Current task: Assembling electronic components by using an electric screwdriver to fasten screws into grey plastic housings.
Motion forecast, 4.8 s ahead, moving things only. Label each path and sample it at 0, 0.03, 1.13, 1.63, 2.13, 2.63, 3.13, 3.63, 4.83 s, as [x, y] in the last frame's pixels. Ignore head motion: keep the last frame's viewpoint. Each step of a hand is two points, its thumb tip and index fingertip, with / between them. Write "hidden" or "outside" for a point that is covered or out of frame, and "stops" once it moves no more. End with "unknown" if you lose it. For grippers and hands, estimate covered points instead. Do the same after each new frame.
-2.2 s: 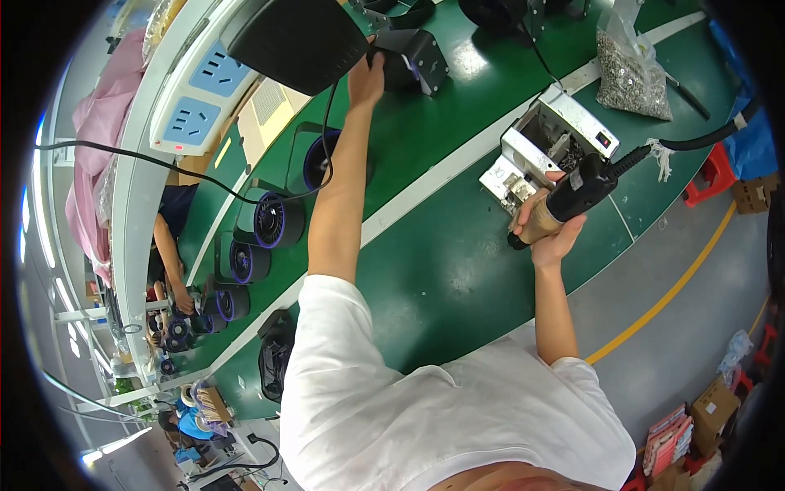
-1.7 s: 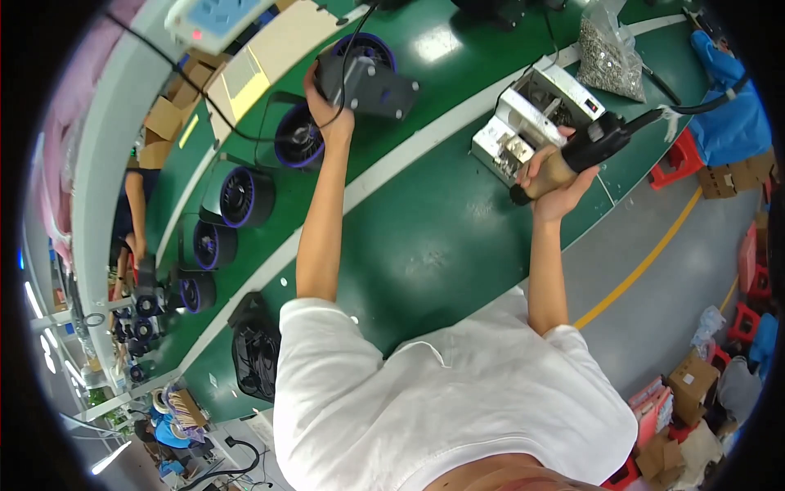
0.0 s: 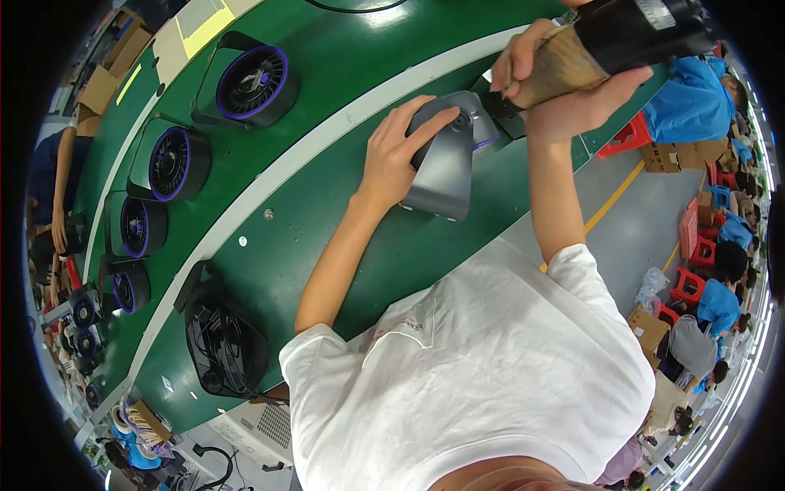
black and tan electric screwdriver: [595, 52] [586, 51] [581, 84] [590, 48] [512, 53] [577, 73] [564, 105] [557, 106] [590, 72]
grey fan with purple rim: [448, 147] [447, 147] [415, 145] [407, 136] [410, 139] [353, 81] [266, 65] stops
grey fan with purple rim: outside outside outside outside outside outside outside outside [438, 159]
left hand: [443, 148]/[455, 109] [443, 148]/[456, 109] [390, 144]/[434, 156] [392, 141]/[443, 161] [394, 143]/[443, 157] [315, 84]/[332, 84] outside outside [434, 155]/[443, 121]
right hand: [640, 75]/outside [638, 83]/[598, 6] [610, 107]/[570, 46] [677, 89]/outside [608, 109]/[513, 21] [625, 101]/[548, 30] [593, 119]/[540, 73] [589, 121]/[529, 74] [639, 99]/[587, 21]

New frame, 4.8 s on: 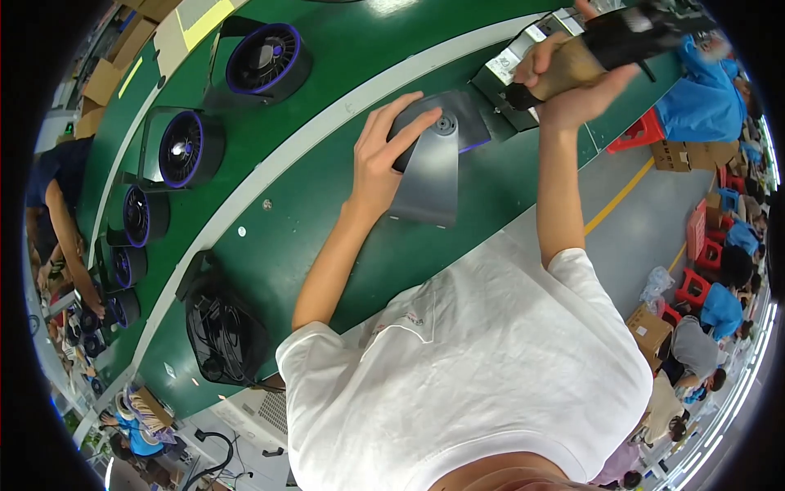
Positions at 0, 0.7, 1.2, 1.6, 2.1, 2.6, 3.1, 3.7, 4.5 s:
black and tan electric screwdriver: [591, 54] [549, 51] [621, 69] [568, 56] [530, 37] [497, 46] [567, 80] [559, 93] [561, 98]
grey fan with purple rim: [435, 150] [439, 153] [426, 140] [407, 132] [416, 130] [416, 128] [314, 52] [256, 76] [256, 76]
left hand: [433, 146]/[439, 110] [441, 148]/[447, 108] [396, 124]/[398, 106] [399, 141]/[439, 148] [406, 142]/[450, 147] [404, 139]/[449, 143] [281, 37]/[294, 47] outside outside
right hand: [645, 82]/[584, 0] [640, 103]/outside [662, 120]/[602, 22] [614, 76]/[557, 18] [630, 81]/outside [580, 58]/outside [605, 87]/[551, 45] [585, 109]/[531, 69] [530, 94]/[540, 71]

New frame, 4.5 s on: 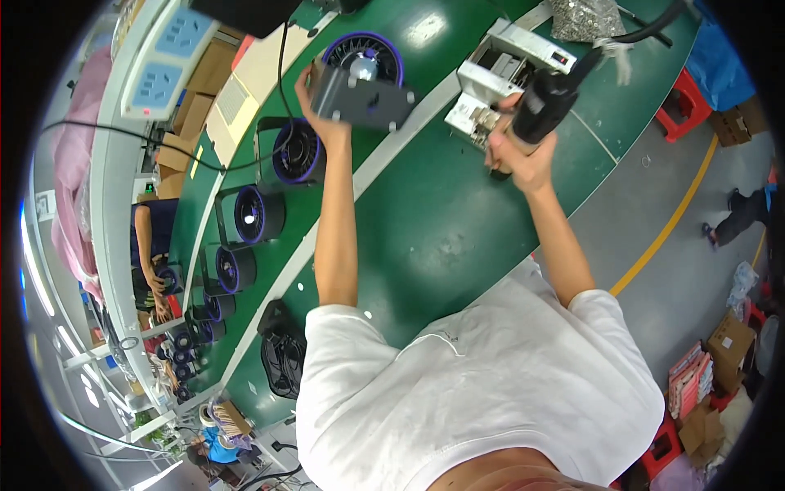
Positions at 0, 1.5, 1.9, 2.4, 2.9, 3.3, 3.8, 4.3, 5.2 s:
black and tan electric screwdriver: [531, 123] [396, 135] [524, 68] [509, 76] [391, 118] [398, 132] [395, 150] [426, 104] [379, 135]
grey fan with purple rim: [362, 83] [405, 221] [406, 219] [411, 199] [410, 200] [410, 203] [405, 205] [346, 153] [309, 164]
left hand: [334, 74]/[311, 65] [430, 214]/[414, 178] [419, 195]/[406, 162] [418, 195]/[459, 199] [421, 192]/[468, 200] [419, 192]/[468, 200] [416, 192]/[465, 194] [341, 155]/[354, 143] [350, 197]/[332, 194]
right hand: [491, 134]/[502, 100] [346, 156]/[358, 95] [469, 77]/[480, 44] [461, 81]/[470, 64] [339, 134]/[355, 68] [350, 158]/[358, 97] [354, 175]/[352, 131] [390, 143]/[396, 96] [372, 171]/[352, 150]

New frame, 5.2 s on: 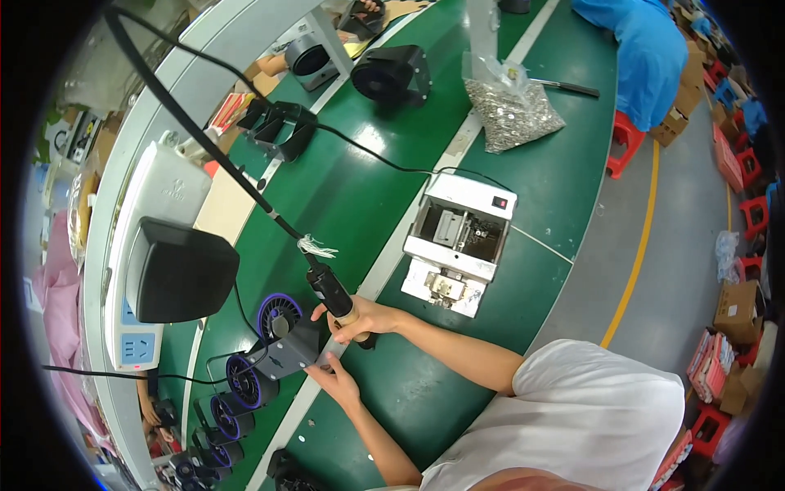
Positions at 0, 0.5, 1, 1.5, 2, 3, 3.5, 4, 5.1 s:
black and tan electric screwdriver: [339, 303] [344, 291] [358, 288] [363, 282] [355, 285] [364, 287] [367, 280] [367, 274] [379, 260]
grey fan with purple rim: [283, 335] [285, 341] [275, 371] stops
left hand: [327, 352]/[310, 350] [321, 323]/[335, 317] [343, 308]/[356, 309] [289, 430]/[299, 403] [258, 475]/[255, 459] [264, 459]/[264, 443] [270, 461]/[268, 443] [286, 449]/[284, 432] unknown
right hand: [340, 340]/[318, 319] [337, 325]/[321, 303] [346, 316]/[333, 296] [353, 306]/[338, 292] [343, 305]/[330, 294] [347, 310]/[335, 298] [351, 303]/[339, 294] [353, 296]/[342, 288] [365, 283]/[350, 272]

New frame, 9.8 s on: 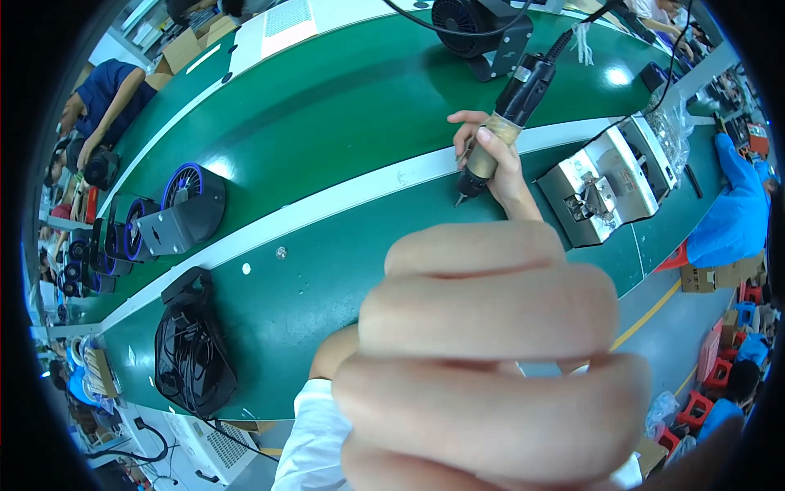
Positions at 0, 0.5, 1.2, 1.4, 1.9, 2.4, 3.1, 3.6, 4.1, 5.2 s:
black and tan electric screwdriver: [505, 123] [505, 126] [500, 127] [501, 125] [499, 126] [497, 127] [494, 126] [492, 125] [483, 128] [626, 190]
grey fan with purple rim: [481, 33] [481, 33] [481, 33] [481, 33] [481, 33] [481, 33] [481, 33] [481, 33] [481, 33] [402, 126]
left hand: [631, 378]/[616, 366] [539, 439]/[545, 417] [442, 480]/[500, 471] [328, 486]/[315, 473] outside/[150, 473] outside/[140, 462] unknown

